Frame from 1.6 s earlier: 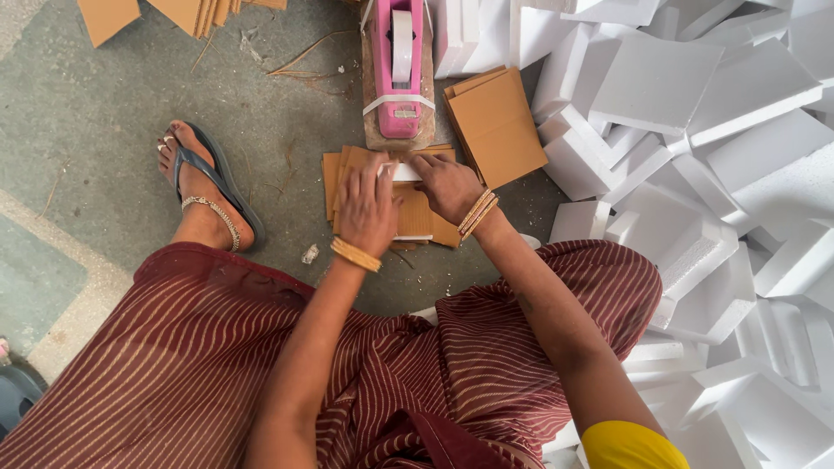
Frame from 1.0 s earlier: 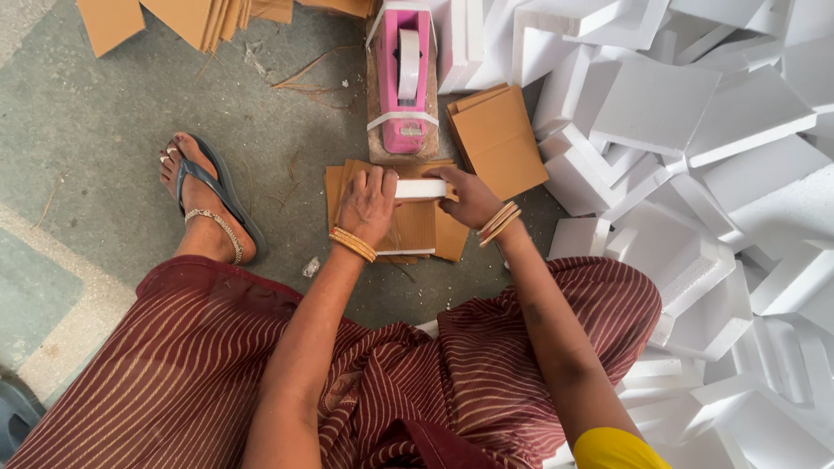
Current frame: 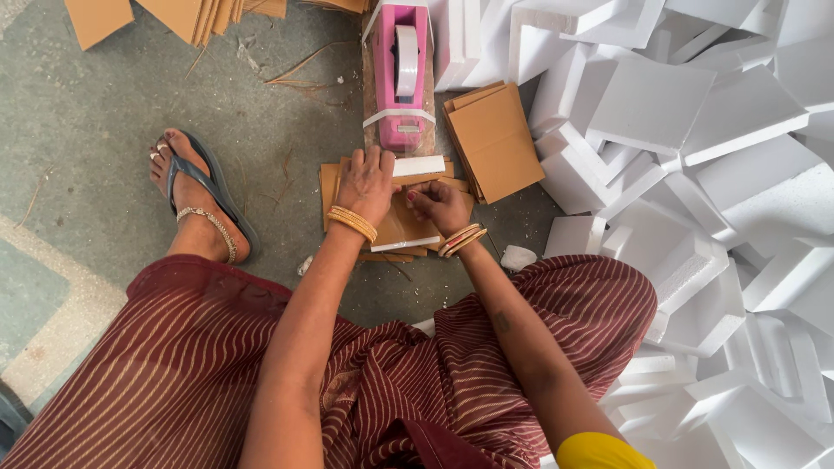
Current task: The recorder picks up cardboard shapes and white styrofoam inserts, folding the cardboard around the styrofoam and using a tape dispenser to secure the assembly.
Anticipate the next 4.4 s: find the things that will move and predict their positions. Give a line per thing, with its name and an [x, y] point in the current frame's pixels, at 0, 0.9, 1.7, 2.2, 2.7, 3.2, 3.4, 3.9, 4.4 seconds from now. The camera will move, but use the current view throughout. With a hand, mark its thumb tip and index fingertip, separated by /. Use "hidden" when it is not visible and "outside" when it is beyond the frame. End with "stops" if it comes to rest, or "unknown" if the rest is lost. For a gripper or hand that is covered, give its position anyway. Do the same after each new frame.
styrofoam corner covered with cardboard: [404, 203] [409, 216] [407, 216] [409, 216] [389, 198] [402, 188] [410, 185] [410, 175] [407, 171]
left hand: [397, 188]/[385, 164] [398, 205]/[389, 186] [387, 203]/[391, 186] [389, 211]/[394, 193] [365, 209]/[334, 200] [397, 193]/[386, 148] [392, 191]/[383, 156] [394, 180]/[380, 150] [397, 170]/[384, 141]
right hand: [413, 193]/[412, 193] [433, 193]/[429, 175] [405, 178]/[425, 121] [421, 181]/[440, 144] [420, 213]/[429, 178] [426, 203]/[420, 168] [430, 207]/[420, 167] [416, 116]/[418, 120] [416, 182]/[417, 185]

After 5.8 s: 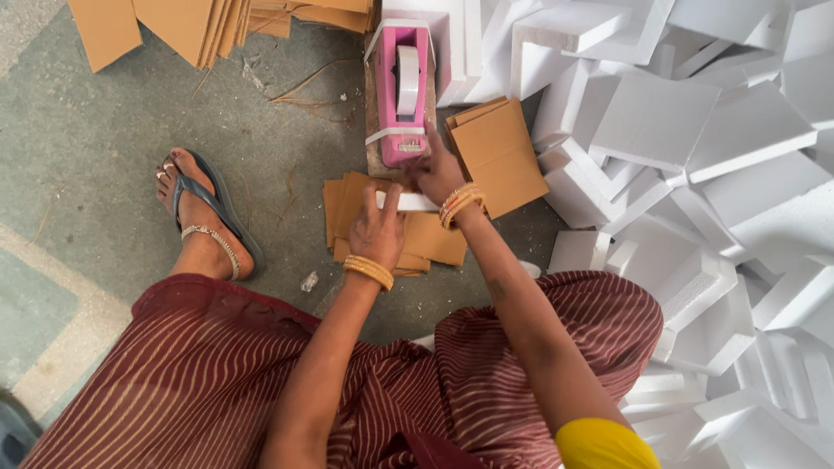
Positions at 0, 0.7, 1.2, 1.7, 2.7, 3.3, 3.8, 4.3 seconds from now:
styrofoam corner covered with cardboard: [408, 205] [421, 233] [386, 217] [393, 217] [394, 226] [437, 219] [506, 371] hidden
left hand: [402, 216]/[396, 187] [416, 244]/[424, 228] [356, 218]/[344, 201] [312, 232]/[319, 212] [365, 212]/[355, 190] [356, 208]/[357, 196] [361, 236]/[350, 221] [368, 237]/[353, 219]
right hand: [414, 171]/[427, 121] [427, 208]/[463, 163] [427, 209]/[425, 192] [414, 226]/[428, 174] [415, 234]/[428, 176] [478, 243]/[493, 191] [557, 308]/[537, 262] outside

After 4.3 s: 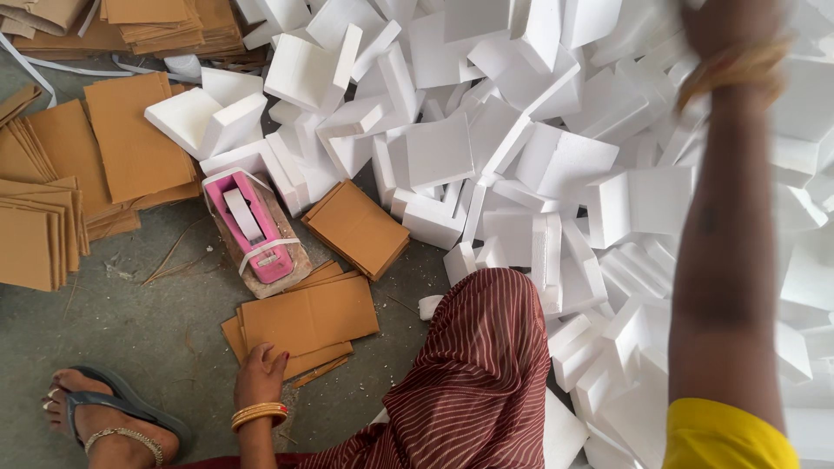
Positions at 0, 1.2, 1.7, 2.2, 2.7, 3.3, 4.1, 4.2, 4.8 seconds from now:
white styrofoam corner insert: hidden [630, 219] [331, 326] [333, 313] [338, 309] [305, 322] [310, 342] stops
large brown cardboard sheet: [310, 317] [310, 317] [310, 317] [284, 345] [296, 323] [319, 285] [285, 308] [293, 306] [318, 319]
left hand: [287, 352]/[269, 345] [280, 358]/[248, 349] [270, 367]/[248, 361] [272, 365]/[250, 359] [299, 325]/[279, 338] [283, 349]/[255, 343] [280, 335]/[273, 316] [282, 329]/[279, 313] [292, 337]/[262, 309]
right hand: [633, 48]/[676, 4] [602, 178]/[625, 148] [360, 294]/[365, 275] [369, 322]/[376, 273] [369, 326]/[382, 274] [349, 327]/[355, 254] [332, 354]/[340, 327] [334, 353]/[343, 322] [308, 320]/[299, 295]

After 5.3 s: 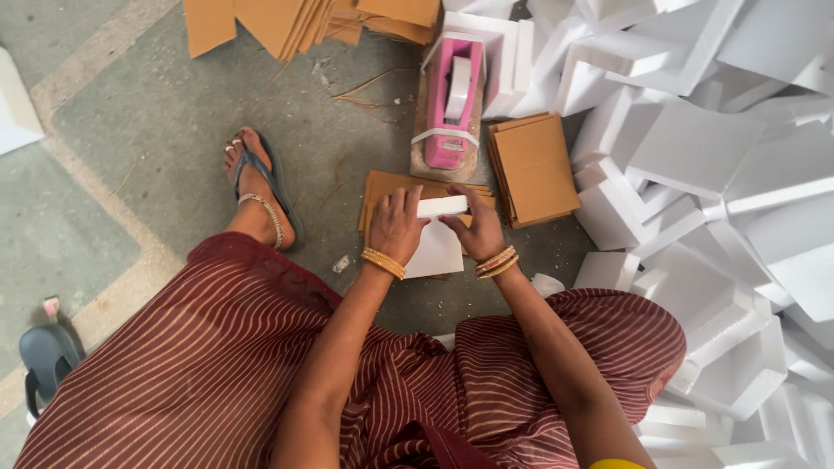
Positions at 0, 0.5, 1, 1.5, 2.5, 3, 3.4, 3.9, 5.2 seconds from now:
white styrofoam corner insert: [434, 234] [434, 229] [442, 232] [444, 234] [430, 224] [458, 209] [454, 205] [458, 206] [467, 200]
large brown cardboard sheet: [440, 216] [440, 268] [445, 270] [445, 274] hidden hidden hidden hidden hidden
small brown cardboard sheet: [536, 169] [536, 169] [536, 169] [537, 165] [455, 224] [442, 244] [437, 243] [439, 244] [444, 235]
left hand: [428, 221]/[418, 185] [422, 209]/[412, 195] [429, 213]/[421, 201] [435, 218]/[426, 201] [444, 205]/[441, 185] [443, 223]/[437, 198] [427, 217]/[429, 197] [430, 212]/[432, 200] [438, 209]/[447, 187]
right hand: [443, 218]/[454, 183] [459, 206]/[457, 180] [471, 134]/[469, 142] [517, 189]/[567, 154] [435, 254]/[475, 217] [434, 244]/[455, 221] [440, 242]/[454, 218] [444, 228]/[479, 184] [463, 235]/[464, 235]

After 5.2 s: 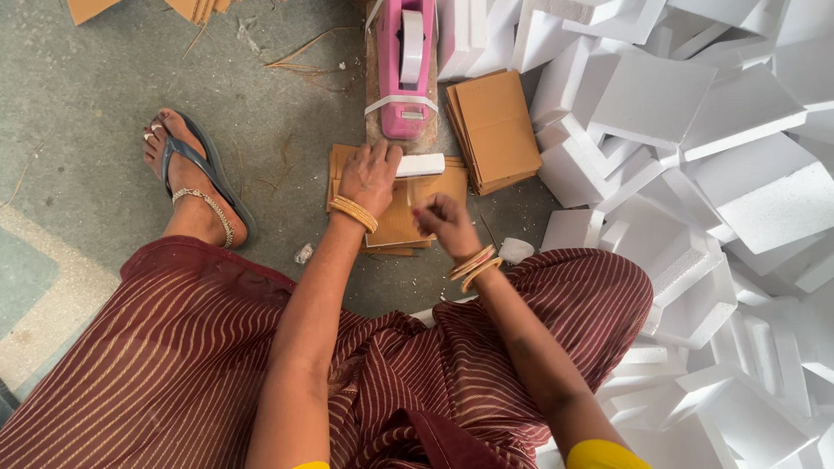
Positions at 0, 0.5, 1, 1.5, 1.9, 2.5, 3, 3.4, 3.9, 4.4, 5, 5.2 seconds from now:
white styrofoam corner insert: [417, 167] [416, 166] [416, 185] [417, 184] [412, 188] [428, 216] [377, 168] [385, 195] [401, 190] [407, 187] [406, 182] [408, 181]
small brown cardboard sheet: [396, 212] [401, 213] [399, 224] [405, 222] [406, 223] [412, 244] [375, 193] [386, 206] [401, 204] stops
left hand: [386, 181]/[393, 155] [394, 187]/[394, 157] [385, 186]/[389, 171] [390, 195]/[389, 179] [389, 195]/[392, 181] [400, 210]/[407, 197] [353, 194]/[321, 187] [429, 245]/[422, 250] [396, 179]/[385, 150] [394, 180]/[383, 159] [389, 179]/[383, 154] [385, 181]/[385, 158]
right hand: [417, 205]/[418, 205] [409, 187]/[434, 182] [404, 199]/[430, 176] [433, 152]/[443, 110] [407, 154]/[435, 107] [423, 199]/[436, 176] [406, 207]/[419, 188] [413, 194]/[400, 149] [412, 184]/[402, 151] [408, 93]/[410, 104] [405, 182]/[414, 189] [406, 187]/[434, 179]

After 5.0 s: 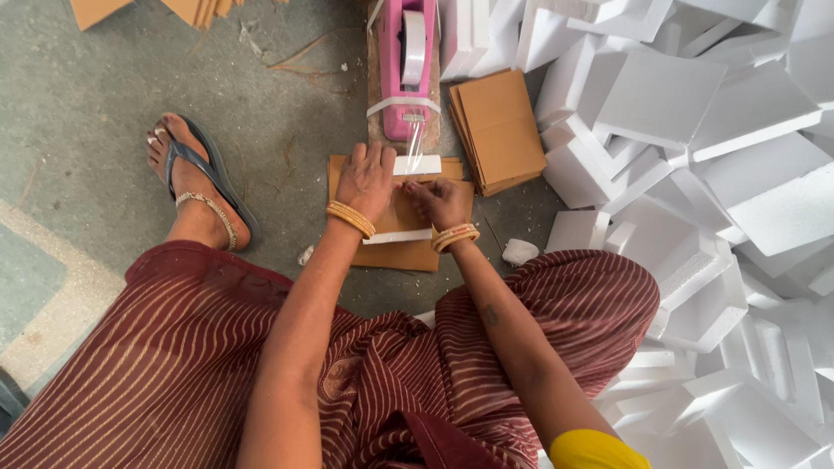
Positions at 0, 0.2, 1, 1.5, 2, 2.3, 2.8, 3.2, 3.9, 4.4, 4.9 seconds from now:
white styrofoam corner insert: [410, 185] [412, 183] [411, 206] [413, 209] [414, 218] [379, 175] [391, 182] [404, 176] [406, 156] [407, 165] [406, 178]
large brown cardboard sheet: hidden hidden hidden hidden [413, 193] [367, 148] hidden hidden hidden hidden hidden
small brown cardboard sheet: [400, 208] [404, 208] [408, 222] [408, 225] [410, 235] [383, 198] [396, 192] [402, 189] [404, 176] [405, 178] hidden
left hand: [393, 182]/[387, 157] [389, 184]/[389, 160] [384, 200]/[390, 179] [387, 201]/[392, 182] [383, 212]/[393, 193] [360, 197]/[324, 183] [391, 197]/[371, 146] [386, 187]/[376, 154] [392, 168]/[379, 141] [390, 179]/[387, 148] [385, 189]/[382, 162]
right hand: [410, 185]/[419, 192] [410, 190]/[438, 182] [416, 139]/[431, 101] [408, 167]/[425, 116] [417, 184]/[441, 149] [415, 195]/[418, 188] [417, 195]/[413, 163] [440, 125]/[431, 108] [408, 193]/[408, 195] [404, 183]/[429, 172] [424, 145]/[432, 111]

